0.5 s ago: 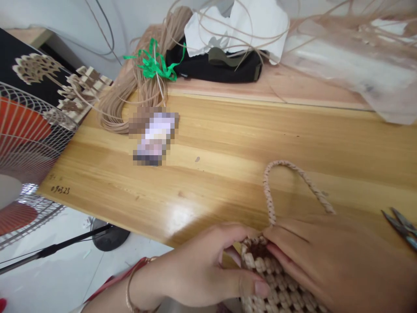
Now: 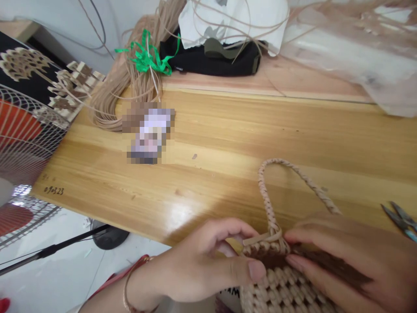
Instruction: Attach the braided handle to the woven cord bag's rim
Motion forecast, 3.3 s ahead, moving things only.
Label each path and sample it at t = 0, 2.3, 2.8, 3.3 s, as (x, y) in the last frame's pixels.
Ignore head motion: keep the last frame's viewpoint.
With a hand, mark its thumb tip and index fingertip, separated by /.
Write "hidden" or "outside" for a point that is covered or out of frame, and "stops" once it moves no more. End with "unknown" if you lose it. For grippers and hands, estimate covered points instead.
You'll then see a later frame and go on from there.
woven cord bag with braided handle: (283, 280) (328, 204) (351, 221) (328, 215)
left hand: (270, 271)/(266, 252) (322, 303)/(308, 230) (286, 234)/(310, 203) (275, 198)/(279, 183)
right hand: (275, 242)/(271, 235) (342, 230)/(318, 215) (326, 223)/(325, 201) (315, 201)/(306, 194)

